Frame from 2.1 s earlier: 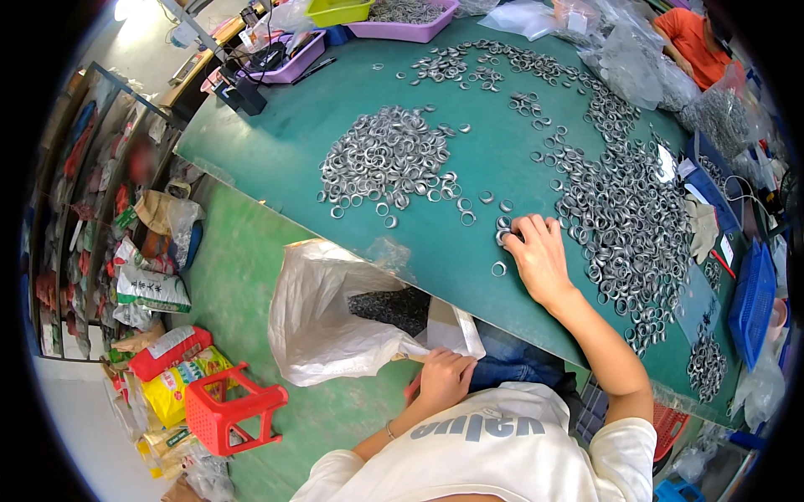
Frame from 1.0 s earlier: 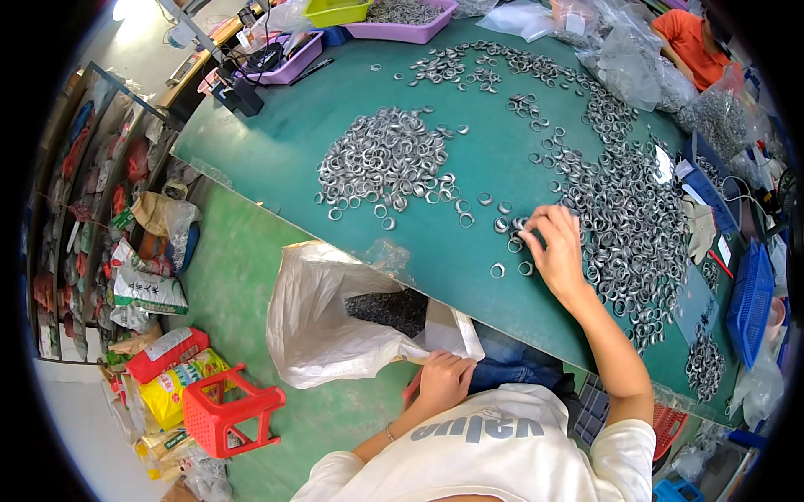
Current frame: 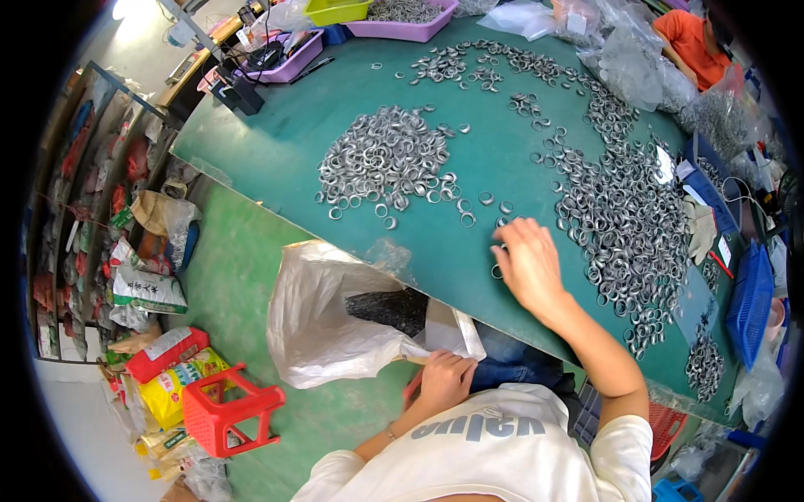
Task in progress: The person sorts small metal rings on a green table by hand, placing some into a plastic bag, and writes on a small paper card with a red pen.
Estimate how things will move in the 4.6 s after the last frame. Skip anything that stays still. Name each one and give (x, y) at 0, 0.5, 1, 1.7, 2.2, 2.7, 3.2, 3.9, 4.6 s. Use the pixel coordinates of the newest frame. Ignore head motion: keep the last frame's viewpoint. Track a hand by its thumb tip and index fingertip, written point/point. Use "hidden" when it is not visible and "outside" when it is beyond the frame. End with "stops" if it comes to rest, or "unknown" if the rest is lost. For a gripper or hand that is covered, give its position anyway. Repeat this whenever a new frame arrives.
small bunch of metal rings: hidden (504, 224) (504, 224) (504, 224) (505, 219) (453, 259) hidden hidden hidden
few silver metal rings: hidden hidden hidden hidden hidden (507, 215) (498, 217) (485, 221) (482, 207)
right hand: (493, 254)/(496, 246) (538, 243)/(543, 233) (548, 243)/(543, 241) (519, 228)/(526, 219) (506, 233)/(510, 222) (455, 272)/(460, 260) (487, 237)/(495, 227) (483, 235)/(488, 227) (481, 218)/(486, 210)

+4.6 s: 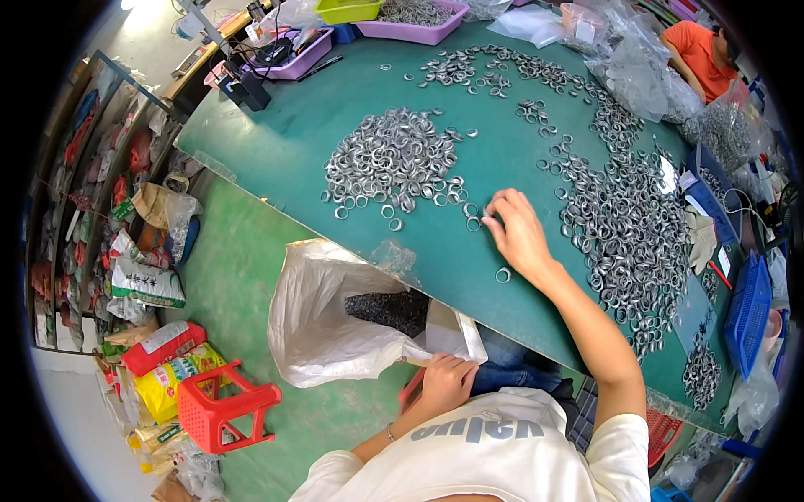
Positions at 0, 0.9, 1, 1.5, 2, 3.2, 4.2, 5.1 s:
few silver metal rings: (487, 212) (477, 217) (476, 217) (408, 307) hidden hidden hidden hidden
right hand: (486, 223)/(491, 215) (476, 227)/(483, 218) (475, 228)/(480, 219) (435, 274)/(440, 264) (459, 205)/(466, 196) (467, 205)/(474, 195) (410, 272)/(413, 262) (484, 217)/(487, 216)

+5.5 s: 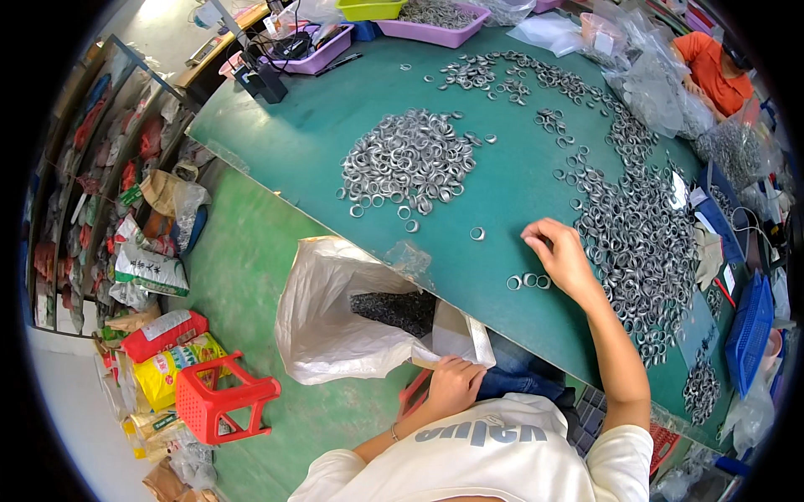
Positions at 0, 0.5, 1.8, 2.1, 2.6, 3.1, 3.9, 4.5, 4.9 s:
small stack of metal rings: (528, 281) (530, 276) (543, 283) (496, 290) (410, 317) hidden hidden hidden hidden
silver metal ring: (477, 233) (477, 233) (477, 233) (477, 233) (477, 233) (473, 195) (438, 257) hidden hidden
right hand: (530, 241)/(529, 236) (529, 280)/(528, 271) (543, 290)/(547, 280) (497, 294)/(503, 289) (459, 267)/(457, 254) (473, 200)/(475, 198) (442, 255)/(440, 263) (437, 260)/(432, 256) (436, 211)/(450, 167)

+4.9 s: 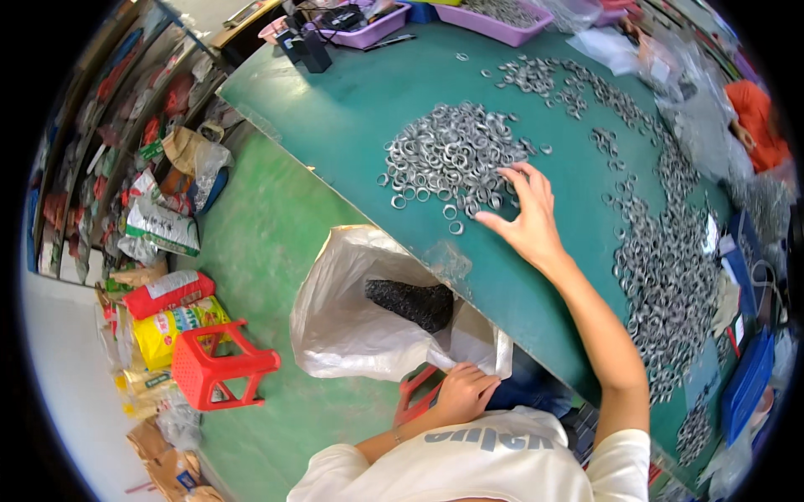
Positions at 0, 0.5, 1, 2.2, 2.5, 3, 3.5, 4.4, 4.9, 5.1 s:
red pen: (732, 340) (732, 340) (732, 340) (732, 340) (732, 340) (732, 340) (731, 344) (741, 332) (741, 333) (739, 321)
handful of silver metal rings: (500, 188) (481, 163) (487, 167) (499, 191) (520, 211) (533, 214) (535, 222) stops
left hand: (495, 386)/(495, 382) (451, 371)/(455, 365) (454, 374)/(456, 368) (502, 200)/(492, 169) (519, 224)/(519, 191) (521, 225)/(527, 201) (510, 227)/(525, 208) (519, 306)/(539, 286) (523, 309)/(543, 289) (528, 311)/(547, 291)
right hand: (483, 217)/(504, 173) (453, 174)/(465, 133) (460, 176)/(473, 139) (503, 205)/(501, 181) (522, 226)/(525, 202) (623, 301)/(624, 290) (726, 358)/(730, 354) (733, 329)/(735, 339) stops

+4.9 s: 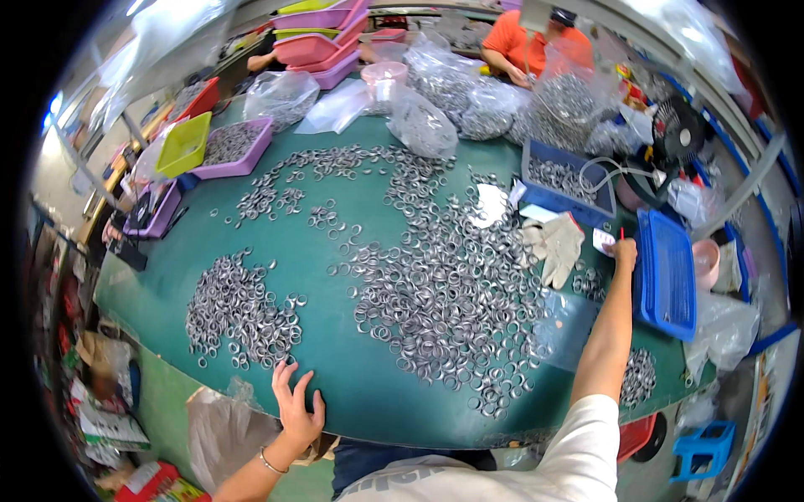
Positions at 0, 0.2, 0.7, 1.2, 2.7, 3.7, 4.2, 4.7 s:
red pen: (622, 236) (614, 228) (525, 304) (389, 365) (416, 392) (416, 398) (426, 382) (427, 374)
small white paper card: (604, 242) (598, 238) (479, 330) (365, 398) stops
left hand: (314, 395)/(311, 375) (316, 395)/(312, 375) (319, 391)/(312, 372) (382, 442)/(384, 423) (381, 430)/(381, 409) unknown
right hand: (604, 248)/(622, 245) (608, 244)/(620, 243) (498, 317)/(503, 296) (390, 384)/(397, 369) (376, 386)/(388, 391) (382, 384)/(392, 390) (390, 372)/(397, 382) (388, 364)/(389, 373)

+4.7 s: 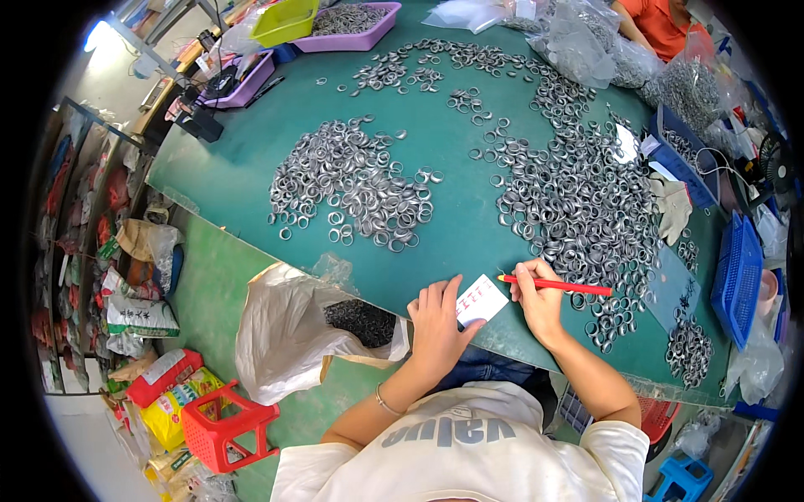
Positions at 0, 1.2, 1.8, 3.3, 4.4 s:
red pen: (557, 285) (556, 306) (559, 311) (679, 279) (698, 223)
small white paper card: (480, 302) (491, 286) (503, 279) (677, 234) (702, 222)
left hand: (477, 324)/(458, 279) (474, 281)/(472, 265) (476, 267)/(476, 254) (432, 294)/(433, 277) (426, 292)/(434, 283)
right hand: (517, 266)/(514, 277) (505, 279)/(509, 260) (514, 276)/(523, 259) (677, 246)/(682, 243) (703, 244)/(704, 245)

